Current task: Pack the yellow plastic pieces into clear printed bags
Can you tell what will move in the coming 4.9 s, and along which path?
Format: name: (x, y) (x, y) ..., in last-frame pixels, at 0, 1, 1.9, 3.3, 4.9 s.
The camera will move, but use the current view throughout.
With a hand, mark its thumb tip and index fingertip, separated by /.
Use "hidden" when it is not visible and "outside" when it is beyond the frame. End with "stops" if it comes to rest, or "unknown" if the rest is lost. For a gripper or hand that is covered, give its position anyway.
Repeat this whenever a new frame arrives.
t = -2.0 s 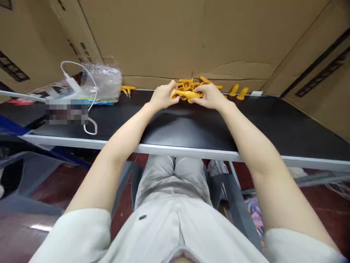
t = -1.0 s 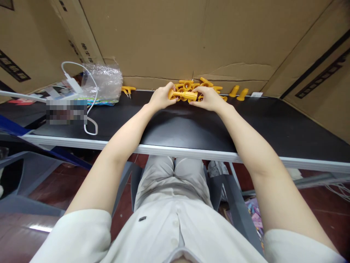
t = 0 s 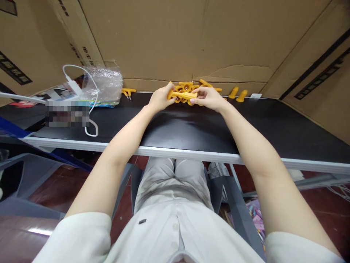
yellow corkscrew with sleeve: (185, 96) (207, 67) hidden hidden hidden
yellow T-handle with metal screw: (130, 91) (130, 91) (130, 91) (131, 92) (147, 95)
left hand: (175, 99)/(176, 90) (176, 100)/(174, 105) (176, 101)/(174, 106) (149, 98)/(146, 91) (147, 102)/(145, 99)
right hand: (184, 102)/(190, 96) (203, 71)/(207, 66) (232, 87)/(237, 80) (231, 104)/(228, 100) unknown

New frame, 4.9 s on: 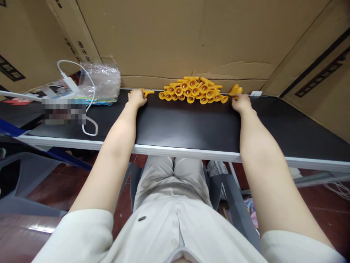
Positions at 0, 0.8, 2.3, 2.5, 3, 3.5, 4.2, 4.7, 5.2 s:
yellow T-handle with metal screw: (146, 92) (148, 94) (158, 103) (166, 102) (167, 98) (169, 96) stops
yellow plastic sleeve: hidden (222, 68) (205, 78) (198, 83) (192, 95) (186, 96) stops
left hand: (145, 100)/(144, 96) (146, 90)/(144, 88) (155, 108)/(156, 103) (164, 105)/(162, 103) (165, 100)/(162, 99) (167, 99)/(168, 97) (167, 100)/(169, 96) stops

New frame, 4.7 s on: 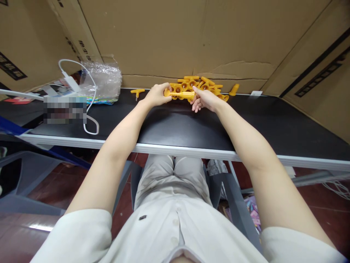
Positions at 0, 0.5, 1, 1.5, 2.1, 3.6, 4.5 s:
yellow T-handle with metal screw: (171, 94) (170, 93) (171, 94) (171, 93) (170, 93) (170, 93) (211, 64)
yellow plastic sleeve: (188, 95) (186, 94) (188, 94) (188, 93) (185, 93) (186, 92) (225, 68)
left hand: (168, 99)/(171, 93) (168, 98)/(170, 93) (170, 98)/(171, 92) (171, 99)/(171, 92) (171, 98)/(170, 92) (171, 99)/(171, 91) (158, 100)/(153, 96)
right hand: (188, 80)/(188, 99) (184, 92)/(192, 95) (189, 81)/(188, 98) (189, 80)/(190, 99) (185, 94)/(192, 93) (184, 92)/(193, 89) (208, 65)/(218, 54)

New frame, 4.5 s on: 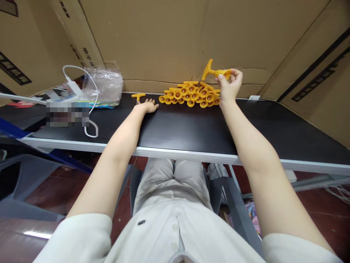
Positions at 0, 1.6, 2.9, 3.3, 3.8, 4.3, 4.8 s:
yellow T-handle with metal screw: (138, 96) (138, 96) (139, 95) (142, 96) (151, 100) (156, 102) (158, 103)
left hand: (158, 104)/(154, 100) (158, 104)/(154, 100) (139, 98)/(142, 96) (141, 99)/(143, 97) (148, 102)/(153, 99) (155, 105)/(157, 103) (156, 105)/(159, 102)
right hand: (207, 71)/(216, 61) (213, 84)/(218, 73) (226, 100)/(228, 96) stops

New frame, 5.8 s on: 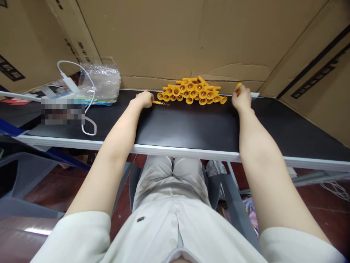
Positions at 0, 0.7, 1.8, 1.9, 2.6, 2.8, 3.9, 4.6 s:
yellow T-handle with metal screw: (156, 102) (163, 98) (171, 98) stops
yellow plastic sleeve: (238, 88) (194, 93) (186, 98) stops
left hand: (150, 107)/(154, 101) (158, 101)/(160, 97) (166, 101)/(168, 97) (166, 100)/(168, 97) (166, 99)/(168, 95) (166, 99)/(169, 96) (166, 100)/(169, 95) (168, 99)/(172, 96)
right hand: (234, 93)/(231, 91) (192, 98)/(191, 89) (184, 104)/(183, 98) (185, 104)/(183, 98) (183, 102)/(185, 97) (183, 101)/(185, 96) (183, 98)/(188, 96) (187, 83)/(185, 101)

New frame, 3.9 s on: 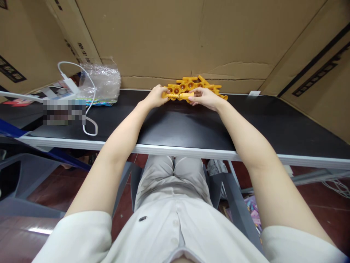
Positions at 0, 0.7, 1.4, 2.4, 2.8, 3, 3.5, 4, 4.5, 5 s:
right hand: (183, 97)/(189, 95) (187, 82)/(186, 100) (185, 88)/(189, 97) (183, 87)/(189, 98) (186, 84)/(186, 99) (187, 83)/(186, 97) (180, 95)/(187, 94) (181, 86)/(189, 95) (184, 80)/(186, 94) (186, 78)/(186, 90)

